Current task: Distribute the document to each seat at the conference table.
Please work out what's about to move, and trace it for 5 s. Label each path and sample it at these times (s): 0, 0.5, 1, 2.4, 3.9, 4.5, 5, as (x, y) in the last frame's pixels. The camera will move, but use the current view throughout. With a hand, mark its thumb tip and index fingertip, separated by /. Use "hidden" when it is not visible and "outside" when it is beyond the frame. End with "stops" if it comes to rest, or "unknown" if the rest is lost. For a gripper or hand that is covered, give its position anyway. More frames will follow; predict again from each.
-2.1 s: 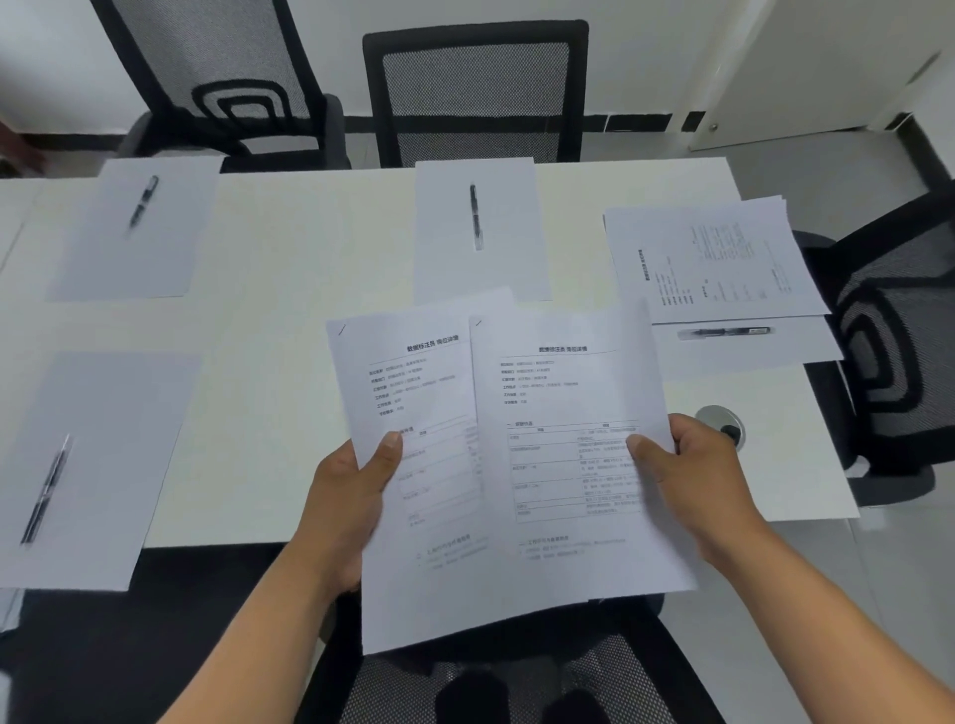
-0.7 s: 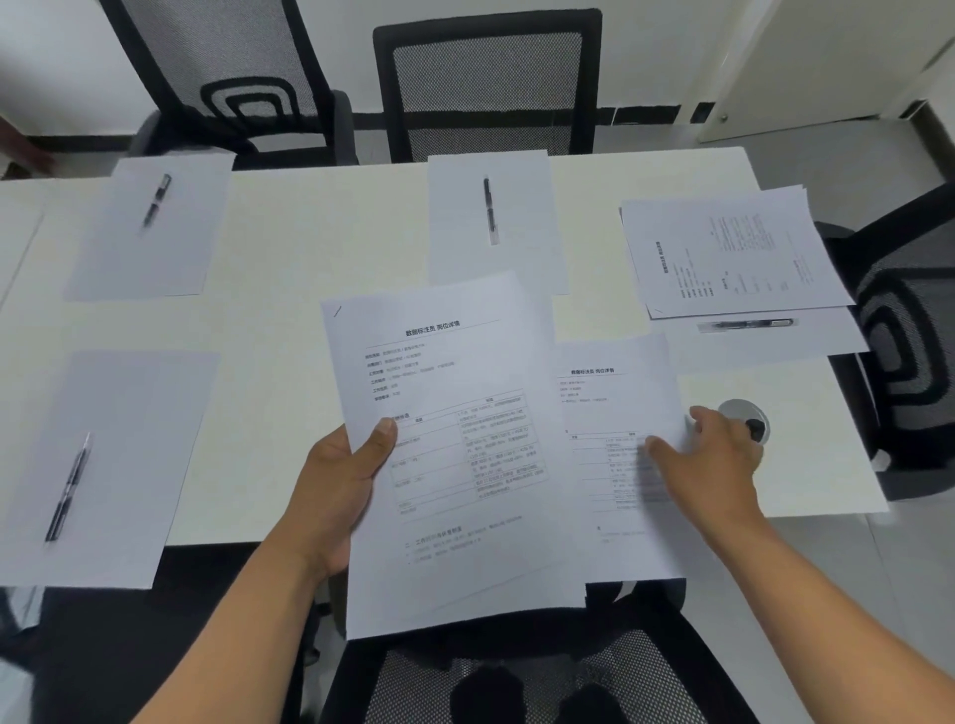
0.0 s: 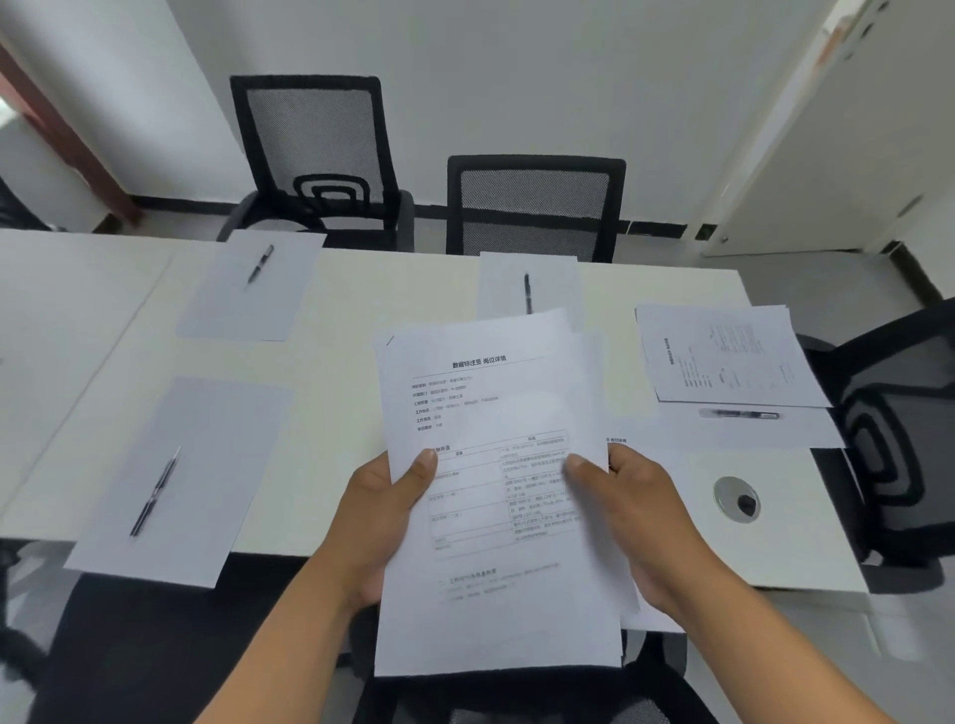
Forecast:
stack of printed documents: (497, 496) (500, 538) outside outside outside outside (19, 606)
left hand: (433, 454)/(449, 448) (401, 491)/(424, 482) outside outside outside outside outside/(7, 552)
right hand: (564, 453)/(567, 471) (598, 497)/(586, 501) (664, 721)/(655, 701) outside (83, 574)/(100, 610) (155, 535)/(163, 548) (262, 513)/(269, 510)

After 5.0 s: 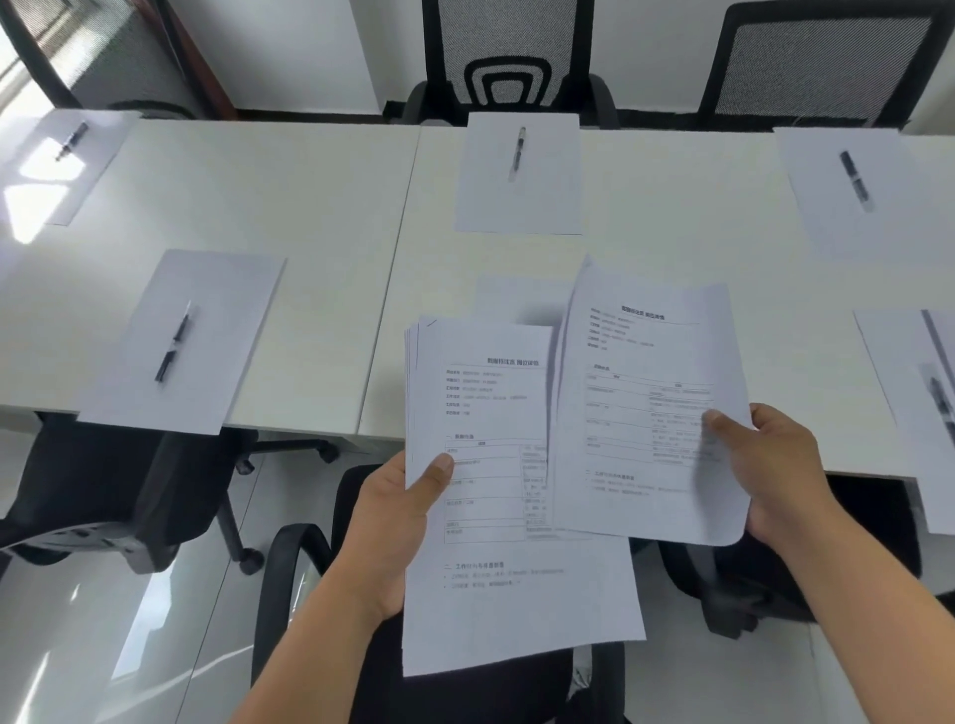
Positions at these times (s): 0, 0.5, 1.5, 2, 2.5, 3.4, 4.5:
stack of printed documents: (500, 500) (456, 496) (483, 452) (501, 443) (501, 446) (425, 657) hidden
stapled printed document: (651, 406) (639, 403) (621, 392) (631, 360) stops
left hand: (446, 460)/(457, 447) (385, 464)/(399, 452) (410, 413)/(422, 404) (431, 409)/(445, 404) (426, 413)/(442, 402) (211, 603)/(274, 547) unknown
right hand: (708, 413)/(707, 411) (696, 404)/(696, 402) (669, 386)/(672, 381) (655, 385)/(673, 358) (620, 356)/(596, 397) (571, 591)/(574, 577) unknown

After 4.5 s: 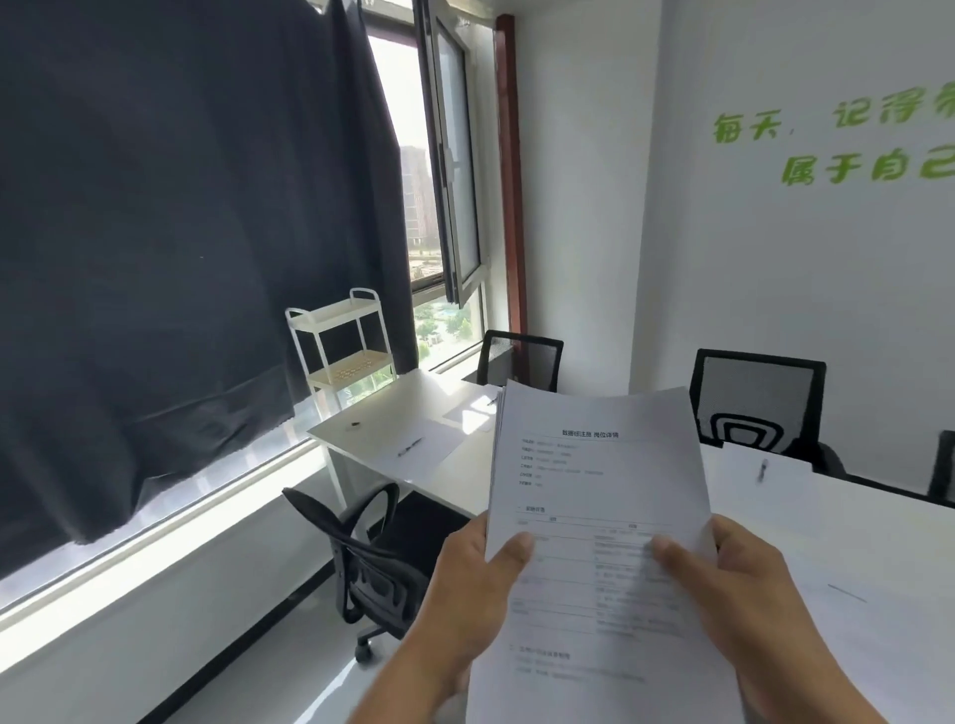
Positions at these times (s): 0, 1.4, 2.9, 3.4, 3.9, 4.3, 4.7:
stack of printed documents: (600, 560) (462, 438) (509, 499) (487, 485) (496, 490) stops
stapled printed document: hidden hidden (536, 519) (553, 530) (583, 543) (599, 547) (597, 543)
left hand: (531, 525)/(542, 517) (435, 417)/(445, 416) (491, 471)/(500, 477) (496, 472)/(505, 480) (487, 471)/(495, 477) (478, 470)/(486, 476) (475, 470)/(483, 476)
right hand: (657, 540)/(657, 540) (498, 430)/(504, 438) (551, 499)/(553, 506) (566, 507)/(566, 512) (594, 519)/(597, 523) (609, 525)/(609, 524) (607, 519)/(609, 521)

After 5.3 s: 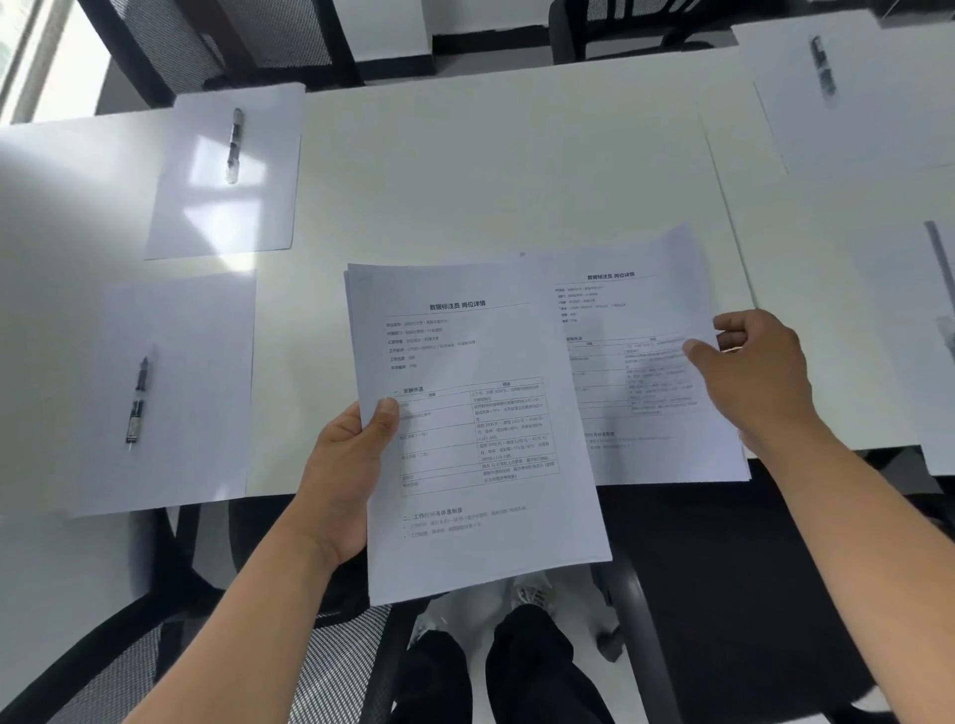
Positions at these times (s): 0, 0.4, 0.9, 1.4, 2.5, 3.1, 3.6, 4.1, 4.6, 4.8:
stack of printed documents: (473, 425) (479, 409) (459, 398) (333, 338) outside (117, 460) (120, 461) (45, 462) (38, 486) (40, 488)
stapled printed document: (642, 363) (658, 352) stops
left hand: (394, 400)/(415, 394) (393, 385)/(418, 378) (339, 363)/(379, 351) (68, 290)/(170, 264) outside (24, 435)/(57, 429) (32, 432)/(75, 425) outside/(16, 427) outside outside
right hand: (689, 337)/(716, 319) (655, 320)/(670, 311) (538, 319)/(559, 366) (459, 248)/(463, 266) outside (193, 412)/(210, 411) (213, 393)/(215, 405) (289, 367)/(287, 378) (302, 366)/(310, 375) (293, 365)/(301, 372)

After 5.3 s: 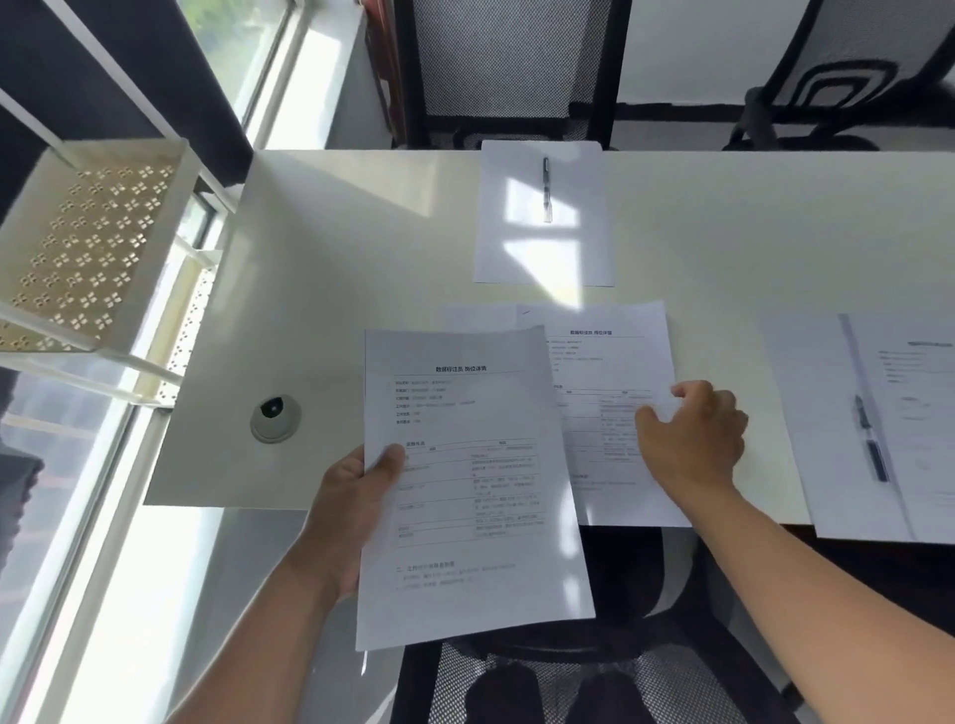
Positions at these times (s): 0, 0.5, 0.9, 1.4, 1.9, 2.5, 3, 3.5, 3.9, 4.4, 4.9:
stack of printed documents: (470, 482) (508, 467) (600, 402) outside hidden hidden hidden hidden hidden hidden hidden
left hand: (401, 449)/(418, 442) (427, 423)/(447, 418) (496, 336)/(525, 336) unknown
right hand: (644, 410)/(674, 399) (580, 404)/(582, 431) (699, 366)/(704, 350) unknown

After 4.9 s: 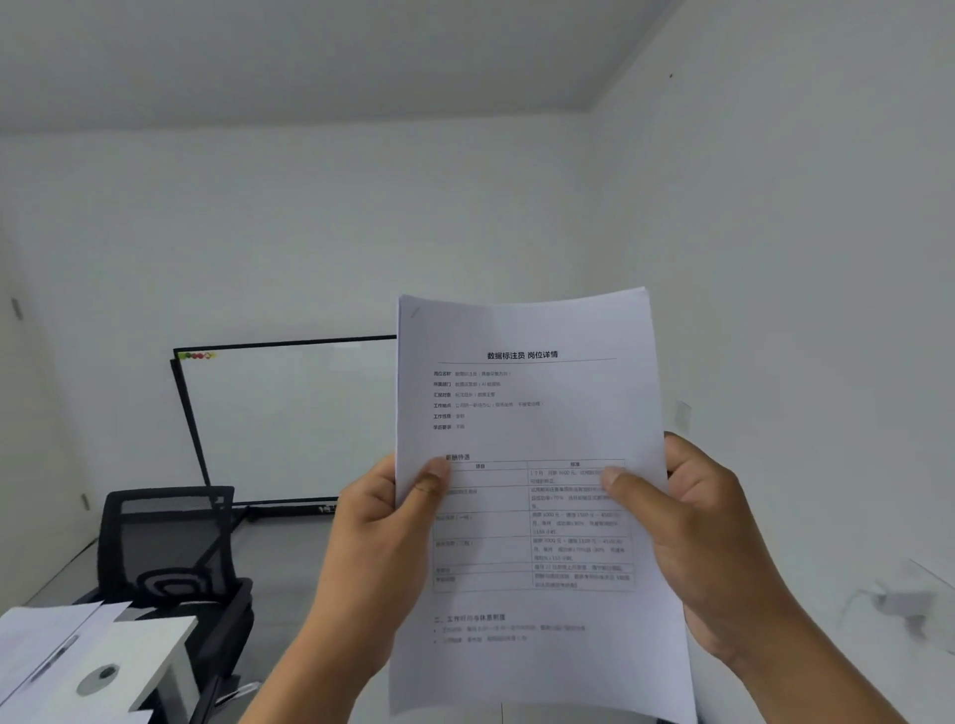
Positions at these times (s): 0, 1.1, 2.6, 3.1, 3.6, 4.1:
stack of printed documents: (534, 503) (399, 347) (279, 318) (259, 316) (210, 325) (125, 328)
left hand: (435, 463)/(464, 466) (360, 337)/(371, 337) (251, 315)/(259, 315) (234, 315)/(240, 315) (189, 324)/(196, 322) (100, 329)/(110, 326)
right hand: (613, 474)/(602, 457) (428, 339)/(424, 332) (293, 310)/(288, 306) (269, 310)/(266, 307) (216, 319)/(213, 316) (133, 322)/(128, 319)

